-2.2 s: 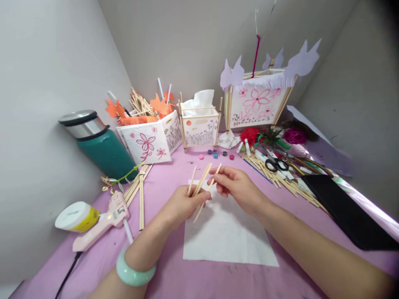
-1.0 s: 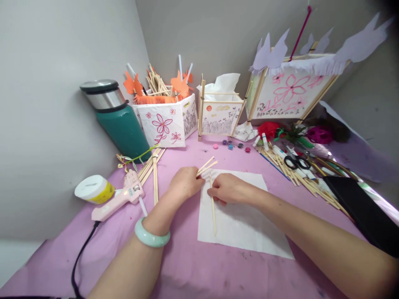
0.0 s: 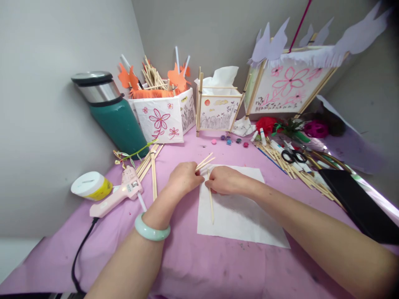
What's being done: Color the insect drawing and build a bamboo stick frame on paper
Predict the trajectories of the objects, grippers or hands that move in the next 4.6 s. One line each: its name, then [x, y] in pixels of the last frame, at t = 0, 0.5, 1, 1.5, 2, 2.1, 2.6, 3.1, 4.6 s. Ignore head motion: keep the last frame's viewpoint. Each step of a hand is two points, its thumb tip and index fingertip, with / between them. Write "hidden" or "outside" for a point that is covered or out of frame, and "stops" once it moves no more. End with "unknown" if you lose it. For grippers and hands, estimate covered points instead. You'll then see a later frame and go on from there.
bamboo stick: [198, 168] [191, 153] [233, 158] [232, 166] [231, 167] [231, 168] [231, 170] stops
bamboo stick: [197, 167] [190, 154] [210, 164] [194, 151] [199, 167] [200, 169] stops
bamboo stick: [195, 170] [189, 157] [208, 167] [189, 152] [198, 167] stops
left hand: [200, 177]/[198, 177] [197, 157]/[198, 163] [225, 161]/[228, 169] [216, 154]/[212, 160] [209, 173]/[206, 169] [210, 175]/[207, 172] [211, 180]/[208, 176] [211, 179]/[208, 174] [206, 176]/[206, 174]
right hand: [211, 185]/[215, 193] [216, 167]/[225, 180] [237, 147]/[231, 157] [228, 167]/[225, 170] [232, 168]/[227, 169] [230, 169]/[225, 170] [228, 169]/[226, 171] [228, 169]/[226, 170] [210, 192]/[216, 202]

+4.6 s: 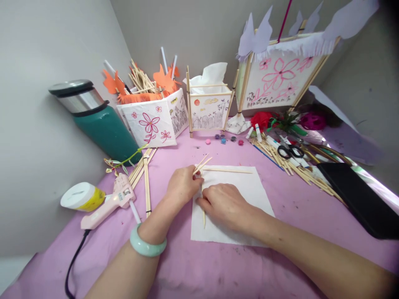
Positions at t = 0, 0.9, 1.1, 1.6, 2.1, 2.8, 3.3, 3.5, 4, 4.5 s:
right hand: [203, 195]/[210, 205] [219, 169]/[219, 170] [218, 168]/[219, 170] stops

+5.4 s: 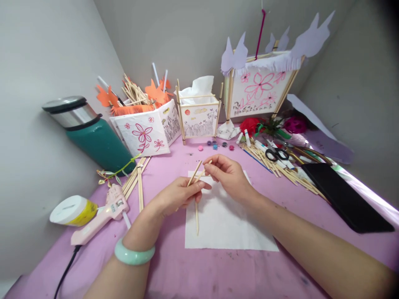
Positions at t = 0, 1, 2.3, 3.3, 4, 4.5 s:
bamboo stick: [196, 177] [229, 204] [226, 230] [228, 233] stops
bamboo stick: [189, 183] [185, 179] [185, 183] [183, 179] [213, 195] [220, 193]
left hand: [207, 181]/[210, 189] [204, 186]/[200, 192] [196, 195]/[191, 196] [197, 187]/[189, 192] [224, 200]/[215, 218] [226, 192]/[225, 203]
right hand: [207, 163]/[204, 162] [228, 201]/[225, 206] [227, 228]/[229, 235] [229, 213]/[232, 216] [217, 194]/[212, 192] [228, 179]/[224, 183]

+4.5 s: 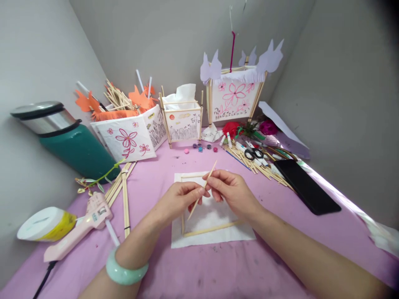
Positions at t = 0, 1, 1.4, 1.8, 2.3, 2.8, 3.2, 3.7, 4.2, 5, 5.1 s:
bamboo stick: [202, 191] [235, 193] [236, 196] [235, 197] stops
left hand: [207, 190]/[207, 200] [215, 224]/[217, 228] [213, 223]/[215, 229] [211, 224]/[214, 232] [212, 222]/[217, 232] [213, 223]/[217, 231] [210, 180]/[212, 183] [209, 173]/[211, 175] stops
right hand: [208, 177]/[205, 182] [231, 180]/[238, 188] [232, 184]/[239, 193] [230, 183]/[236, 192] [229, 184]/[233, 191] stops

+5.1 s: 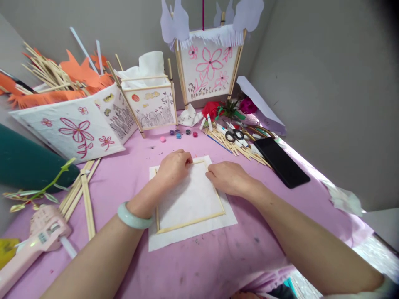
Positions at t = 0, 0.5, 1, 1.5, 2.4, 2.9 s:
left hand: [186, 164]/[191, 165] [186, 164]/[192, 165] [183, 160]/[189, 157] [190, 217]/[196, 217] [193, 219]/[199, 226] [193, 220]/[199, 227]

